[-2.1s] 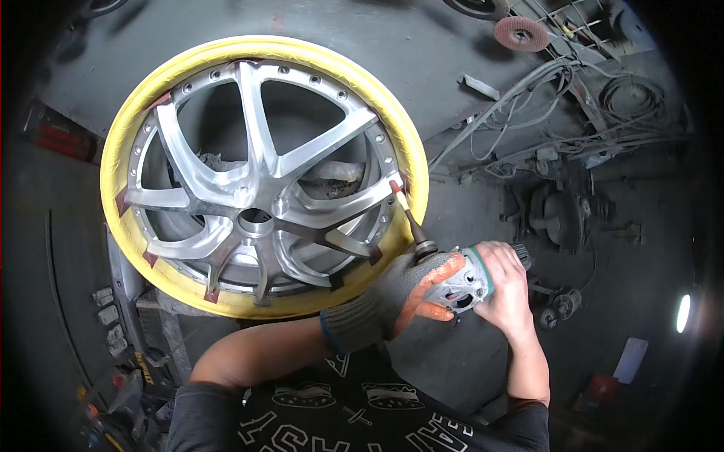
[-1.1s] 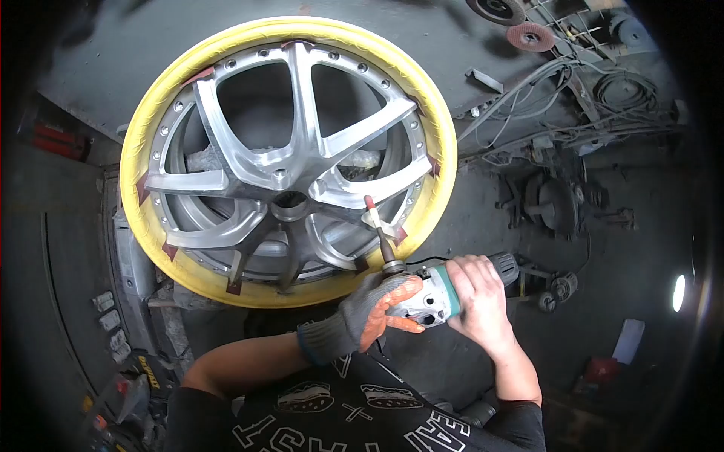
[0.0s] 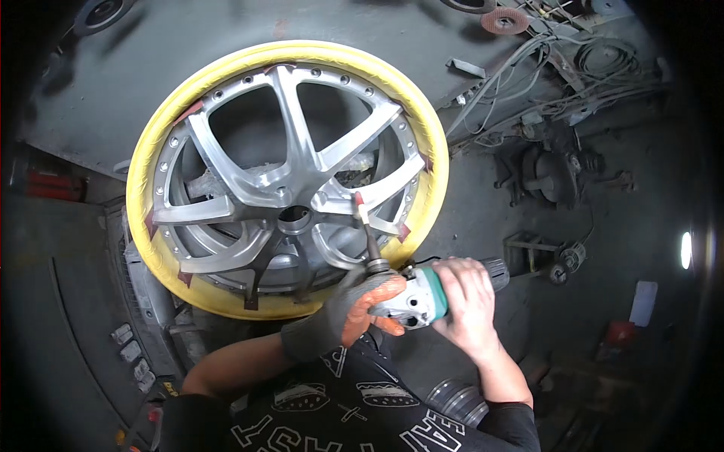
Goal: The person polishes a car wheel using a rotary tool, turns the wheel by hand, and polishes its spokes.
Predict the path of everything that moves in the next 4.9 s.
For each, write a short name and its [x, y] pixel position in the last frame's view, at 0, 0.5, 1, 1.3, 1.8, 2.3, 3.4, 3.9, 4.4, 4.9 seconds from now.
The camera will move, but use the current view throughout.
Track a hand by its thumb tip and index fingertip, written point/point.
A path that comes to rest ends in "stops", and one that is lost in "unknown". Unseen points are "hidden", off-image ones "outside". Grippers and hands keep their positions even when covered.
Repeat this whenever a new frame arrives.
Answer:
teal and silver rotary polishing tool: [416, 296] [479, 245] [475, 251] [459, 268] [429, 289] [387, 305] [482, 238] [461, 266] [416, 295] [366, 304]
left hand: [386, 289]/[402, 282] [479, 232]/[479, 237] [467, 249]/[468, 247] [457, 287]/[451, 262] [416, 282]/[417, 280] [371, 314]/[376, 285] [479, 211]/[482, 230] [453, 245]/[458, 259] [401, 279]/[416, 283] [344, 289]/[365, 283]
right hand: [444, 307]/[436, 266] [488, 246]/[493, 217] [481, 248]/[486, 222] [468, 262]/[471, 238] [443, 285]/[445, 260] [410, 310]/[408, 279] [495, 242]/[497, 214] [477, 266]/[478, 239] [446, 300]/[443, 266] [401, 317]/[398, 279]

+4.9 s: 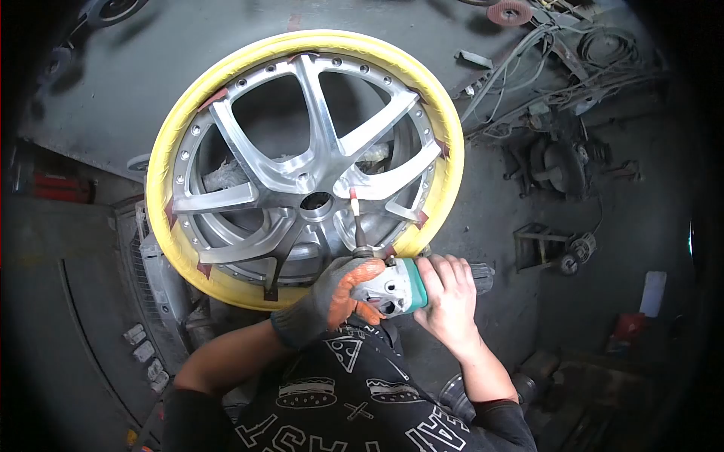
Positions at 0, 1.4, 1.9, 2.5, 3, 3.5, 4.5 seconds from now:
teal and silver rotary polishing tool: [390, 287] [491, 229] [473, 255] [468, 277] [501, 218] [468, 264] [459, 268]
left hand: [369, 272]/[388, 266] [489, 263]/[474, 234] [492, 289]/[465, 246] [461, 274]/[472, 263] [504, 185]/[505, 200] [460, 262]/[467, 247] [450, 267]/[453, 251]
right hand: [424, 300]/[421, 260] [479, 276]/[478, 241] [458, 291]/[457, 254] [460, 294]/[478, 251] [494, 236]/[501, 199] [466, 277]/[469, 237] [462, 283]/[465, 240]

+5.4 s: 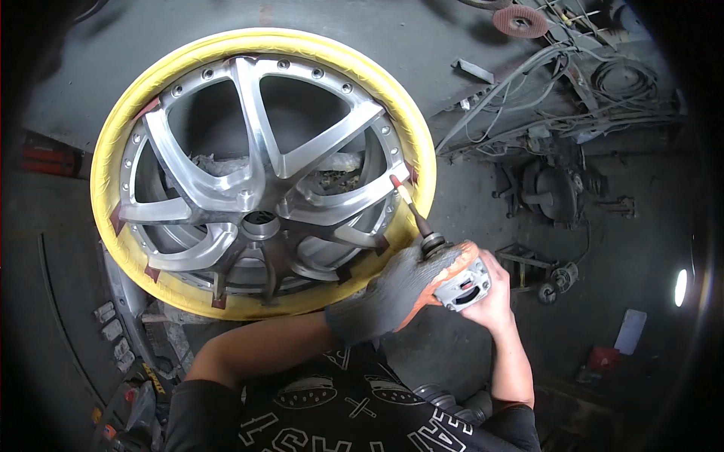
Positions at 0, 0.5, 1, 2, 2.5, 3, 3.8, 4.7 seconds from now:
teal and silver rotary polishing tool: [458, 279] [416, 311] [385, 322] [445, 296] [450, 288] [451, 285] [415, 309] [447, 287]
left hand: [458, 293]/[464, 253] [409, 304]/[417, 291] [381, 315]/[391, 305] [448, 295]/[445, 254] [437, 282]/[440, 269] [454, 259]/[454, 275] [415, 293]/[420, 297] [438, 305]/[450, 263]
right hand: [447, 291]/[461, 254] [412, 323]/[422, 282] [389, 334]/[397, 295] [435, 304]/[446, 266] [440, 299]/[454, 261] [439, 296]/[455, 258] [415, 317]/[421, 279] [441, 297]/[450, 259]

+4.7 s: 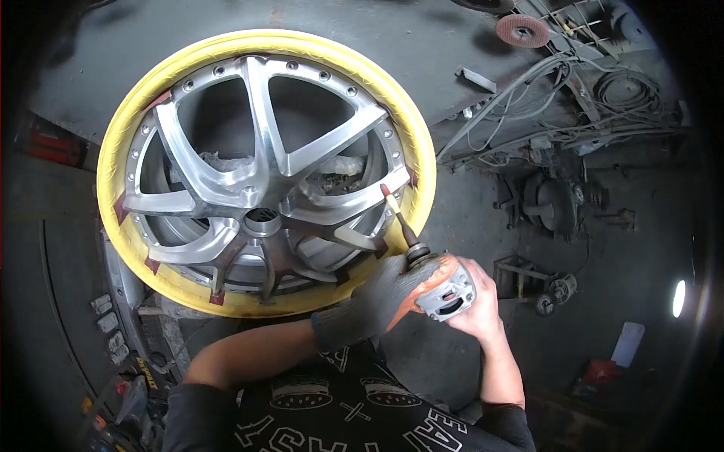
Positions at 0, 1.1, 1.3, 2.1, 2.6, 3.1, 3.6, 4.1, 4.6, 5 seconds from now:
teal and silver rotary polishing tool: [443, 290] [323, 330] [312, 328] [456, 275] [434, 298] [376, 326] [312, 330] [376, 327] [454, 276] [432, 298]
left hand: [434, 308]/[448, 267] [314, 313]/[326, 311] [302, 310]/[313, 307] [447, 300]/[456, 250] [433, 288]/[437, 283] [372, 311]/[383, 310] [297, 315]/[312, 309] [354, 301]/[375, 309] [443, 259]/[435, 275] [438, 283]/[421, 302]
right hand: [438, 301]/[447, 262] [336, 342]/[350, 309] [326, 345]/[339, 306] [448, 284]/[464, 250] [429, 310]/[445, 270] [387, 341]/[398, 300] [333, 349]/[342, 310] [379, 334]/[400, 300] [448, 284]/[464, 251] [425, 308]/[443, 273]

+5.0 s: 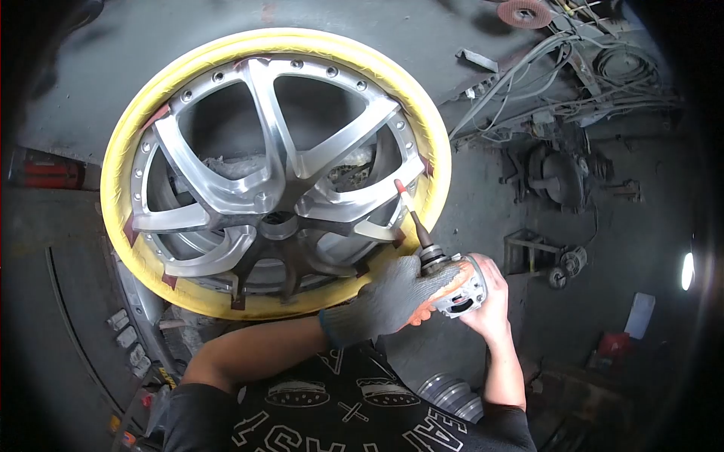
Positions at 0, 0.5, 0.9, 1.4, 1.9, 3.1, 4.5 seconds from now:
teal and silver rotary polishing tool: [456, 286] [410, 318] [359, 328] [395, 319] [469, 265] [359, 324] [446, 286]
left hand: [462, 273]/[445, 290] [390, 297]/[393, 320] [355, 318]/[346, 327] [380, 302]/[383, 305] [447, 246]/[444, 271] [360, 323]/[337, 327] [464, 302]/[440, 301]
right hand: [448, 295]/[464, 260] [407, 328]/[423, 291] [366, 337]/[381, 303] [393, 326]/[415, 293] [465, 273]/[478, 243] [359, 331]/[376, 301] [432, 295]/[450, 264]

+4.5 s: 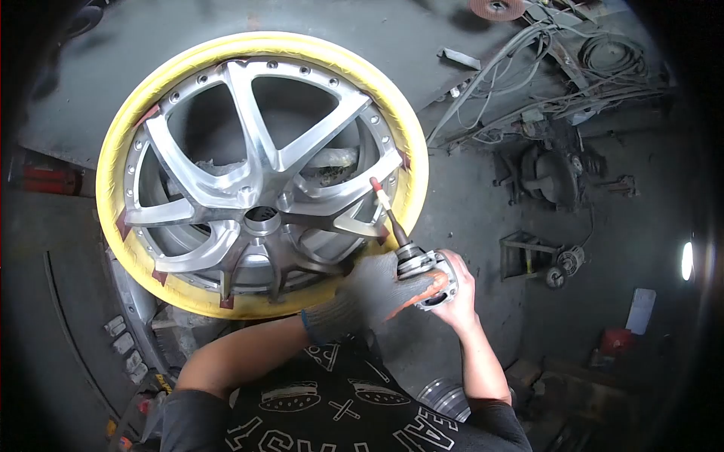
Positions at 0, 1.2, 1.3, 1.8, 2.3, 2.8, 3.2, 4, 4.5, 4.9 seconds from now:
teal and silver rotary polishing tool: [428, 278] [364, 316] [386, 308] [458, 252] [425, 276] [368, 303] [333, 312] [402, 297] [426, 291] [411, 293]
left hand: [444, 290]/[420, 291] [355, 336]/[352, 323] [377, 321]/[380, 310] [416, 245]/[444, 258] [415, 271]/[418, 278] [360, 308]/[358, 299] [322, 321]/[334, 304] [397, 295]/[410, 277] [450, 316]/[436, 280] [378, 270]/[388, 293]
right hand: [417, 290]/[434, 257] [349, 330]/[383, 294] [370, 324]/[402, 288] [433, 278]/[454, 242] [406, 307]/[428, 267] [347, 328]/[382, 291] [316, 332]/[349, 298] [384, 318]/[413, 279] [408, 329]/[425, 273] [413, 318]/[435, 269]

